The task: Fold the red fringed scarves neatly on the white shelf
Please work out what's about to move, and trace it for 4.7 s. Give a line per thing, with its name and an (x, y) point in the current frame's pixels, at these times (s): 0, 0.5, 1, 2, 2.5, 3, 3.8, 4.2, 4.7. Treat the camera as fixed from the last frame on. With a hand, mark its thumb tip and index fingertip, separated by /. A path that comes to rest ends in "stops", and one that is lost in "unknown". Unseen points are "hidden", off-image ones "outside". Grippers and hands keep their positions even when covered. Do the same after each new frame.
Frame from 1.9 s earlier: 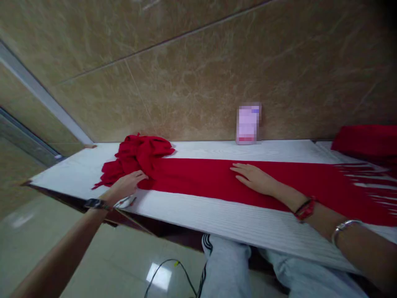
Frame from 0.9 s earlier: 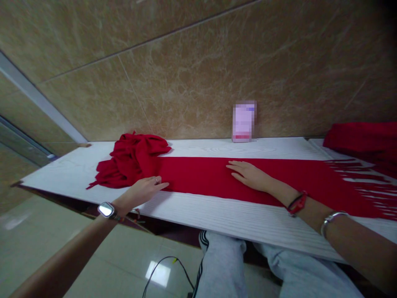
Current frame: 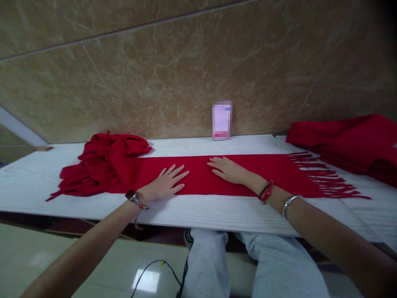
red fringed scarf: (198, 175) (205, 173) (206, 172) (209, 165) (210, 169) (210, 170) (208, 164) (202, 165) (200, 167)
left hand: (182, 185)/(188, 173) (193, 171)/(194, 161) (193, 169)/(195, 160) (236, 193)/(244, 187) (262, 185)/(264, 184) (266, 189)/(270, 189) (251, 170)/(251, 160) (247, 171)/(237, 157) (237, 171)/(233, 159)
right hand: (213, 171)/(206, 165) (220, 178)/(219, 164) (273, 160)/(272, 148) (292, 193)/(280, 188) (302, 186)/(283, 182) (305, 185)/(299, 188) (263, 166)/(258, 154) (282, 163)/(281, 153) (248, 168)/(245, 158)

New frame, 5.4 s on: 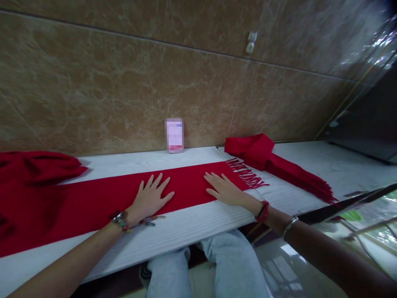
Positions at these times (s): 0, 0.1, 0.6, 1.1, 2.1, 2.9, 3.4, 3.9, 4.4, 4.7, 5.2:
red fringed scarf: (167, 187) (169, 189) (166, 191) (166, 190) (168, 198) (167, 190) (166, 193) (169, 189) (166, 197) (163, 185) (163, 186)
right hand: (207, 191)/(203, 178) (222, 187)/(217, 176) (210, 164)/(203, 159) (216, 166)/(211, 163) (240, 188)/(237, 190) (216, 164)/(211, 158) (203, 194)/(196, 183) (210, 198)/(196, 199) (228, 203)/(217, 194) (231, 197)/(222, 192) (231, 190)/(223, 188)

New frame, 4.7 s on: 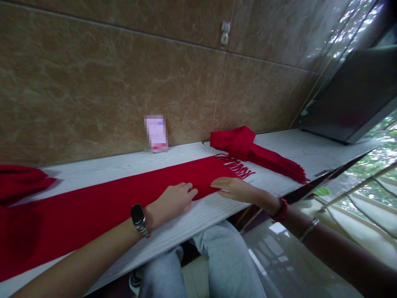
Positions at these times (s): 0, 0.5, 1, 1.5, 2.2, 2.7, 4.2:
red fringed scarf: (148, 189) (147, 190) (147, 191) (156, 194) (151, 189) (163, 168) (157, 176)
left hand: (191, 201)/(196, 195) (190, 196)/(193, 195) (188, 199)/(199, 193) (178, 166)/(180, 162) (167, 167)/(165, 166) (176, 137)/(176, 135) (191, 181)/(196, 178)
right hand: (218, 192)/(209, 188) (218, 185)/(210, 183) (228, 183)/(219, 182) (210, 195)/(199, 192) (180, 200)/(178, 201) (199, 169)/(192, 169) (226, 167)/(214, 166)

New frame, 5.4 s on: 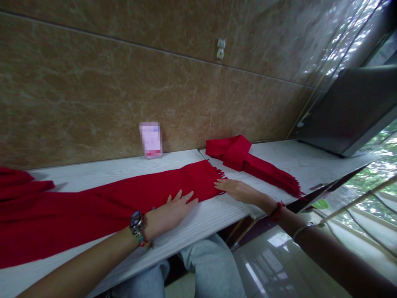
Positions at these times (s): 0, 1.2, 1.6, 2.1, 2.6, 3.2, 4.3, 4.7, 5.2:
red fringed scarf: (146, 194) (140, 193) (154, 193) (126, 205) (122, 207) (118, 206) (134, 201) (142, 197) (145, 197)
left hand: (179, 203)/(195, 196) (195, 187)/(182, 172) (149, 193)/(146, 180) (106, 213)/(117, 197) (83, 205)/(87, 193) (56, 199)/(70, 196) (123, 213)/(125, 210) (124, 223)/(127, 218) (115, 220)/(132, 215)
right hand: (224, 188)/(212, 186) (196, 172)/(192, 163) (194, 175)/(190, 168) (132, 200)/(128, 187) (133, 204)/(128, 195) (136, 201)/(128, 195) (143, 196)/(135, 195) (164, 211)/(156, 212) (164, 211)/(154, 211)

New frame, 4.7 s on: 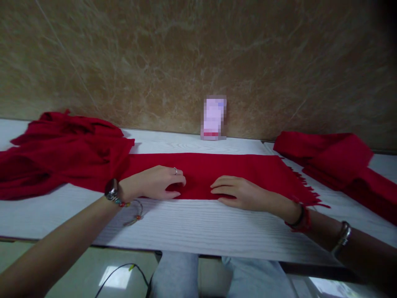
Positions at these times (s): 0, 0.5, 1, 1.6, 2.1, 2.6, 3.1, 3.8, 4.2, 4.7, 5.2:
left hand: (179, 194)/(182, 190) (173, 188)/(186, 189) (185, 192)/(189, 189) (186, 191)/(194, 183) (186, 186)/(196, 182) (183, 185)/(188, 191) (172, 184)/(180, 184) (173, 190)/(178, 193) (173, 198)/(176, 202) (190, 200)/(199, 182) (186, 200)/(192, 191)
right hand: (218, 199)/(210, 196) (219, 199)/(208, 194) (219, 199)/(210, 195) (219, 197)/(210, 192) (217, 195)/(211, 190) (209, 194)/(203, 184) (211, 186)/(202, 186) (215, 196)/(200, 194) (215, 202)/(199, 200) (215, 208)/(202, 206) (214, 201)/(202, 195)

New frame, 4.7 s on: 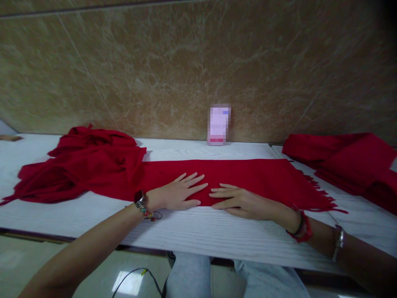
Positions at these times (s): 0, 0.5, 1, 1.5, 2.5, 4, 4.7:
red fringed scarf: (206, 182) (207, 183) (206, 181) (206, 183) (208, 180) (198, 179) (199, 181)
left hand: (200, 204)/(208, 187) (196, 203)/(201, 195) (190, 198)/(201, 196) (193, 204)/(199, 196) (184, 195)/(199, 196) (135, 195)/(147, 190) (147, 195)/(162, 195)
right hand: (224, 211)/(211, 210) (222, 205)/(211, 199) (229, 202)/(210, 200) (221, 206)/(213, 201) (220, 200)/(212, 199) (197, 207)/(183, 205) (202, 204)/(185, 204)

